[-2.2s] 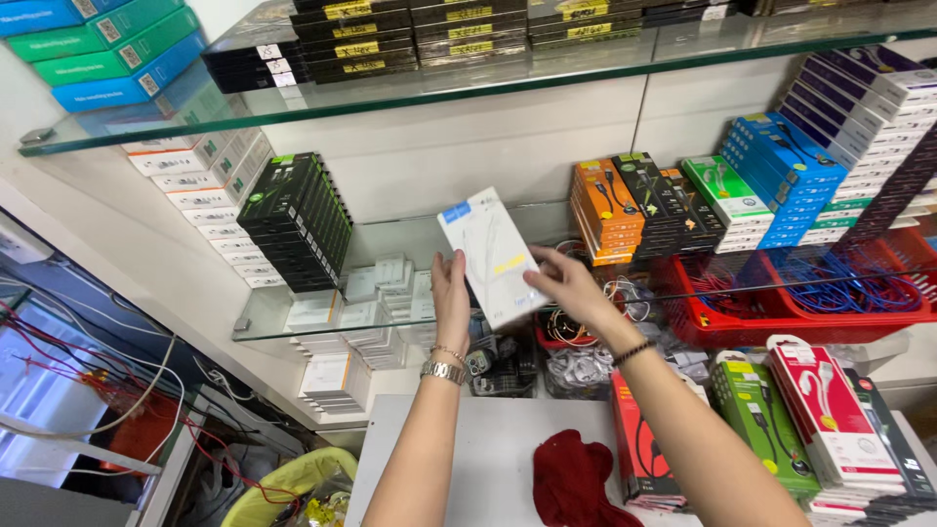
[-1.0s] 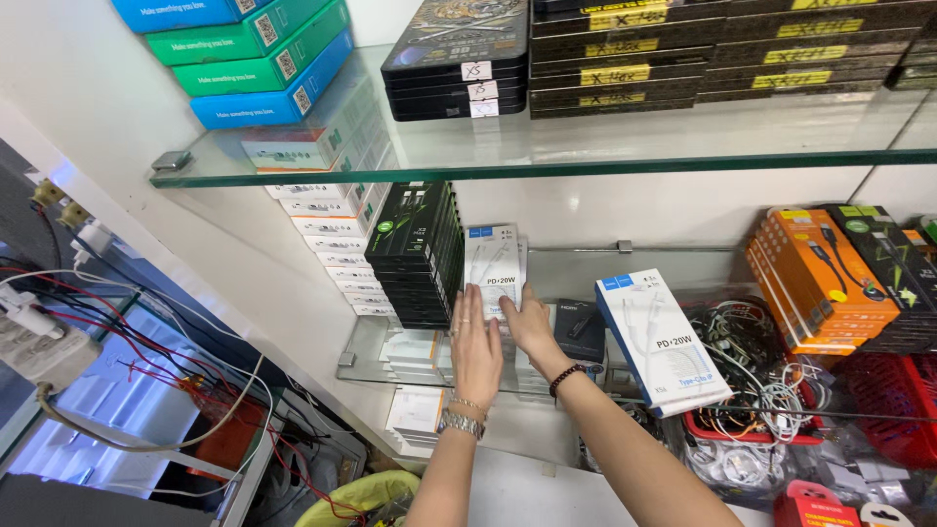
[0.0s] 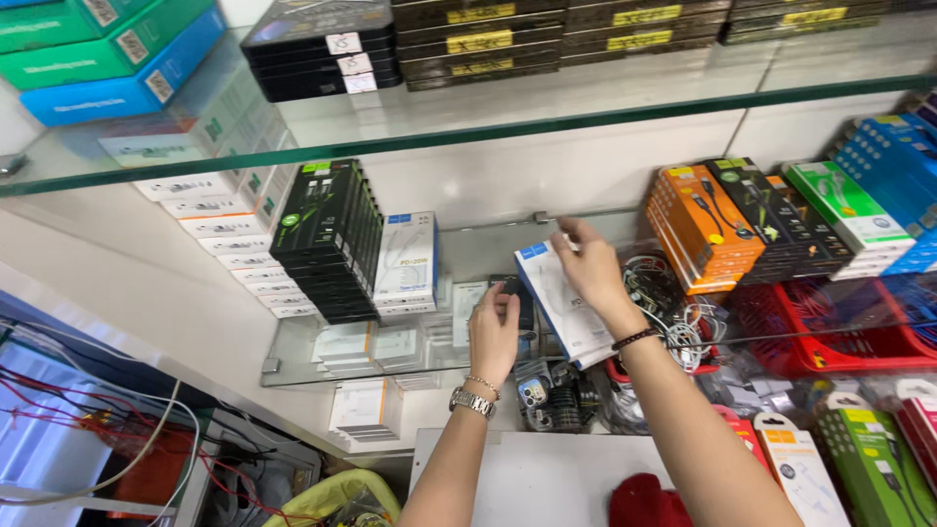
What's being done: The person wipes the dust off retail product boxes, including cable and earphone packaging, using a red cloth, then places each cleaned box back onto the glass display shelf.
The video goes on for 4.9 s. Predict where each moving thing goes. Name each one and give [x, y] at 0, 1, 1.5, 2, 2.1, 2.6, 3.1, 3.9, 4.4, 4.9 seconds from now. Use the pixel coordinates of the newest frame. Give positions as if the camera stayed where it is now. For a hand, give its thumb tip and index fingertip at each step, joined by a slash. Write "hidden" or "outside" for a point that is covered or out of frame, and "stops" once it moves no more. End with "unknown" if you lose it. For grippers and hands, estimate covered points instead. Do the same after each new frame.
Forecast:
white and blue PD 20W cable boxes (second bunch): [565, 302] [512, 254] [400, 238] stops
red cloth: [647, 504] [647, 504] [647, 504] [647, 504] [647, 504] [647, 504] [647, 504] outside [688, 405] [691, 371]
red cable box: [741, 446] [741, 446] [741, 446] [741, 446] [741, 446] [741, 446] [715, 469] [613, 435] [659, 412] [667, 410]
left hand: [513, 299]/[499, 286] [486, 274]/[470, 249] [414, 294]/[398, 261] [410, 296]/[398, 258] [413, 291]/[398, 255] [626, 356]/[625, 327] [745, 463]/[678, 430] [632, 438]/[618, 412] [640, 391]/[661, 382] [696, 428]/[677, 408]
right hand: [555, 242]/[563, 226] [531, 286]/[536, 262] [416, 248]/[431, 250] [438, 245]/[436, 245] [463, 249]/[454, 252] [655, 306]/[632, 300] [791, 399]/[763, 391] outside/[627, 474] [678, 440]/[700, 392] [701, 349]/[712, 326]

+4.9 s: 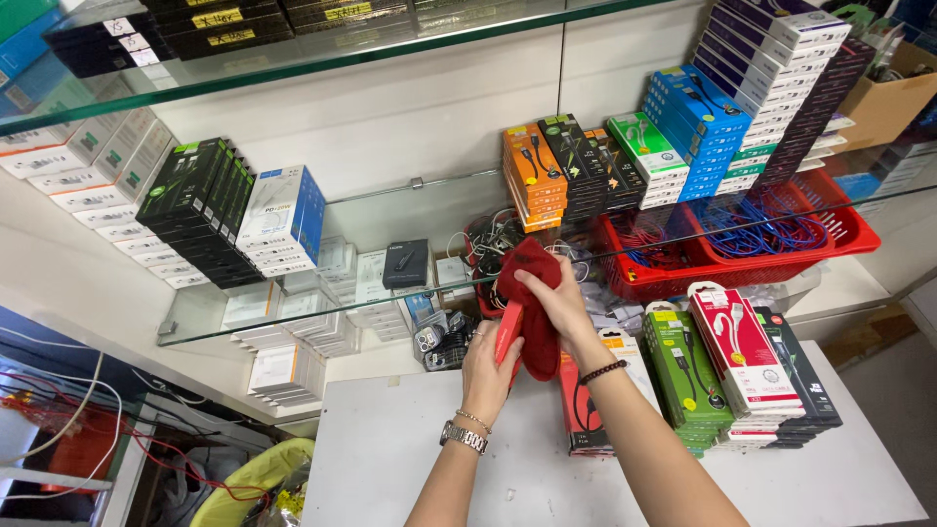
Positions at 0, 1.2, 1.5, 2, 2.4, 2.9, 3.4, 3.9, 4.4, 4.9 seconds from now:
red cloth: [533, 300] [493, 368] [500, 315] [549, 322] [614, 293] [598, 354] [602, 319] [577, 319] [557, 370] [562, 337]
red cable box: [508, 332] [466, 293] [462, 283] [474, 239] stops
red cable box: [580, 403] [580, 403] [580, 403] [580, 403] [580, 403] [571, 360] [584, 359] [574, 351] [485, 283] [456, 263]
left hand: [520, 340]/[510, 328] [448, 288]/[461, 277] [446, 279]/[466, 274] [476, 237]/[453, 226] [561, 349]/[547, 340] [547, 351]/[544, 348] [569, 344]/[562, 338] [555, 337]/[547, 327] [457, 270]/[463, 263] [429, 244]/[433, 245]
right hand: [525, 277]/[541, 259] [487, 369]/[493, 330] [483, 311]/[509, 279] [543, 299]/[555, 285] [612, 272]/[627, 260] [596, 341]/[603, 313] [602, 297]/[610, 277] [583, 283]/[579, 270] [543, 343]/[552, 317] [553, 333]/[570, 302]

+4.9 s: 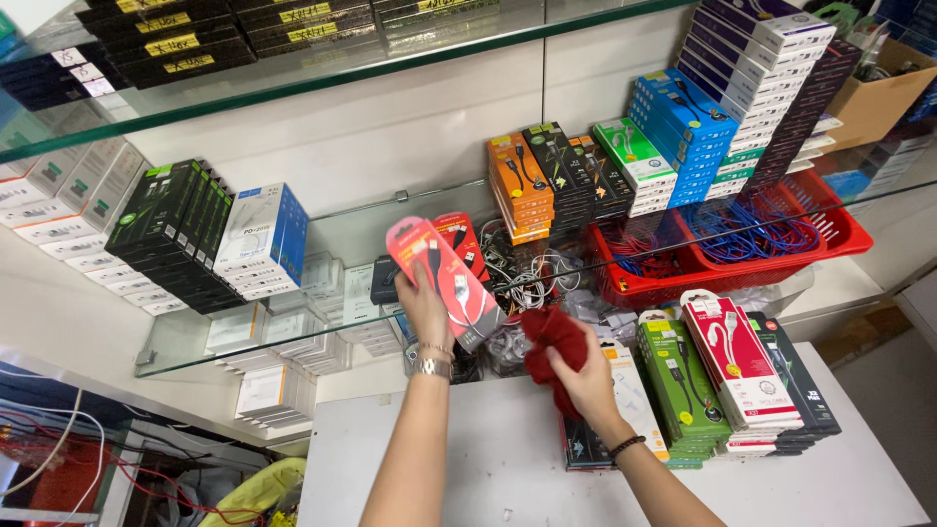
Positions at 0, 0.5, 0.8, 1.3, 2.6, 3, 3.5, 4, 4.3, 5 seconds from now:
red cloth: [555, 351] [616, 301] [613, 313] [598, 360] [547, 363] [501, 370] [558, 302] [595, 318] [607, 325] [593, 321]
red cable box: [442, 281] [471, 258] stops
black and blue cable box: [584, 439] [584, 439] [580, 409] [549, 384] [466, 337] [451, 317] [440, 245] stops
red cable box: hidden hidden hidden [583, 426] [583, 426] [583, 426] [583, 426] [575, 408] [563, 403] [533, 377]
left hand: [416, 259]/[420, 259] [490, 278]/[474, 257] [582, 378]/[546, 373] [535, 368]/[533, 366] [446, 314]/[444, 298] [428, 313]/[430, 300] [442, 242]/[409, 236] [573, 378]/[538, 371] [561, 397]/[544, 396] [536, 367]/[526, 353]
right hand: [545, 348]/[562, 315] [615, 291]/[638, 275] [613, 301]/[631, 282] [604, 348]/[607, 321] [535, 354]/[544, 329] [490, 374]/[503, 325] [557, 282]/[572, 268] [593, 300]/[610, 285] [606, 306]/[614, 295] [595, 299]/[599, 287]

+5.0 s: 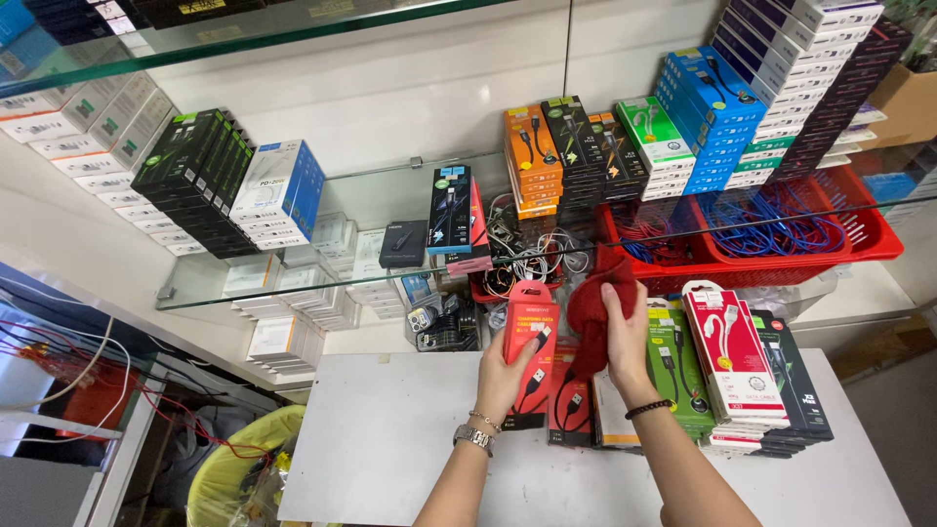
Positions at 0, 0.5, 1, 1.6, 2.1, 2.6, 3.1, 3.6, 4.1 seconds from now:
red cloth: [599, 307] [572, 299] [504, 326] [510, 310] [597, 282] [605, 313] [577, 308] [550, 330] [539, 317]
red cable box: [529, 354] [520, 348] [456, 311] [431, 209] [445, 205] stops
red cable box: [570, 398] [570, 398] [570, 398] [570, 398] [570, 398] [568, 393] [550, 379] [526, 342] [510, 322]
left hand: [536, 346]/[528, 333] [530, 333]/[523, 319] [451, 291]/[451, 276] [446, 232]/[409, 210] [532, 319]/[530, 304] [581, 384]/[545, 379] [555, 363]/[540, 360] [515, 323]/[521, 314] [521, 340]/[508, 316]
right hand: [602, 284]/[610, 274] [578, 277]/[590, 262] [496, 322]/[517, 286] [507, 290]/[526, 268] [592, 270]/[620, 256] [604, 296]/[623, 278] [588, 288]/[597, 271] [546, 325]/[566, 303] [532, 290]/[540, 266]

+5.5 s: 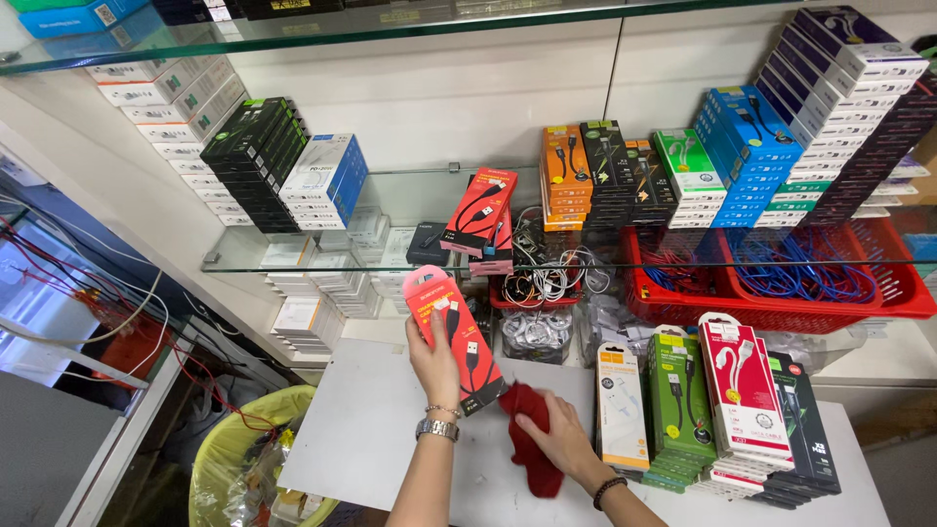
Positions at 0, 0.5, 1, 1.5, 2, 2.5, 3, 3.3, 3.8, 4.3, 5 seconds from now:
black and blue cable box: [489, 244] hidden hidden hidden [483, 163] [486, 151] hidden hidden hidden hidden hidden
red cable box: [455, 337] [473, 226] [489, 208] [490, 202] [471, 209] [470, 204] [382, 171] [380, 173] [367, 174] stops
left hand: [434, 314]/[430, 311] [457, 199]/[443, 190] [483, 188]/[499, 210] [494, 203]/[494, 194] [478, 242]/[484, 214] [478, 238]/[478, 207] [398, 173]/[392, 203] [366, 216]/[363, 221] [380, 222]/[385, 221] [380, 217]/[387, 213] [359, 206]/[374, 193]
right hand: [520, 416]/[535, 388] [499, 252]/[508, 226] [515, 204]/[509, 234] [511, 214]/[513, 206] [483, 253]/[511, 197] [483, 257]/[501, 213] [404, 196]/[409, 222] [401, 195]/[406, 221] [391, 201]/[402, 225] [389, 187]/[395, 200] [446, 213]/[446, 221]

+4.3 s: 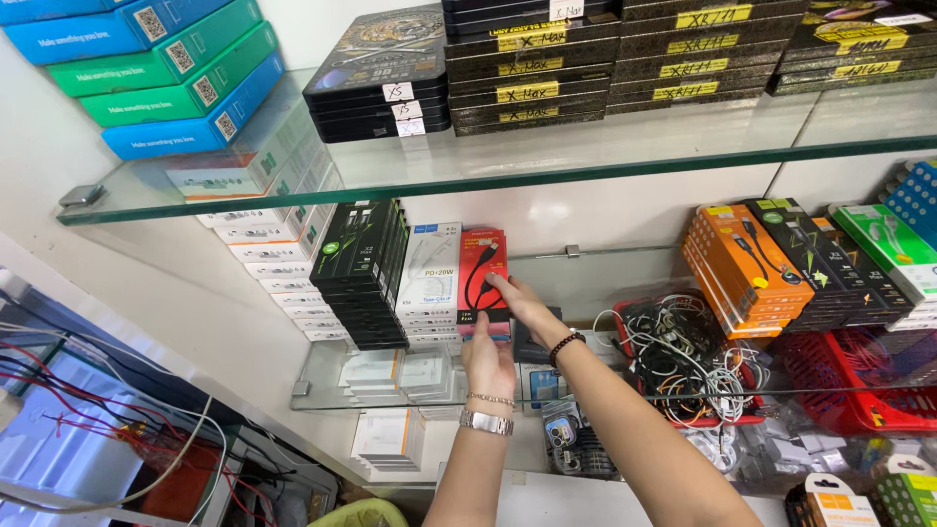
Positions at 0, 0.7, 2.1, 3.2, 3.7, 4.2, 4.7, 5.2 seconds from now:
red cloth: outside outside outside [755, 472] [747, 440] [743, 435] [730, 509] [703, 460]
white and orange cable box: [833, 505] [833, 505] outside [733, 487] [756, 516] [742, 501] [654, 430] [664, 401]
left hand: [480, 311]/[483, 302] [456, 300]/[469, 282] outside/[768, 517] [680, 445]/[700, 428] [733, 480]/[719, 439] [731, 485]/[717, 469] [615, 397]/[609, 378] [616, 388]/[642, 377]
right hand: [490, 276]/[487, 285] [575, 311]/[560, 312] [836, 496]/[834, 460] outside/[757, 461] [727, 425]/[758, 392] [741, 417]/[737, 376] [719, 500]/[722, 450] [686, 500]/[683, 454]

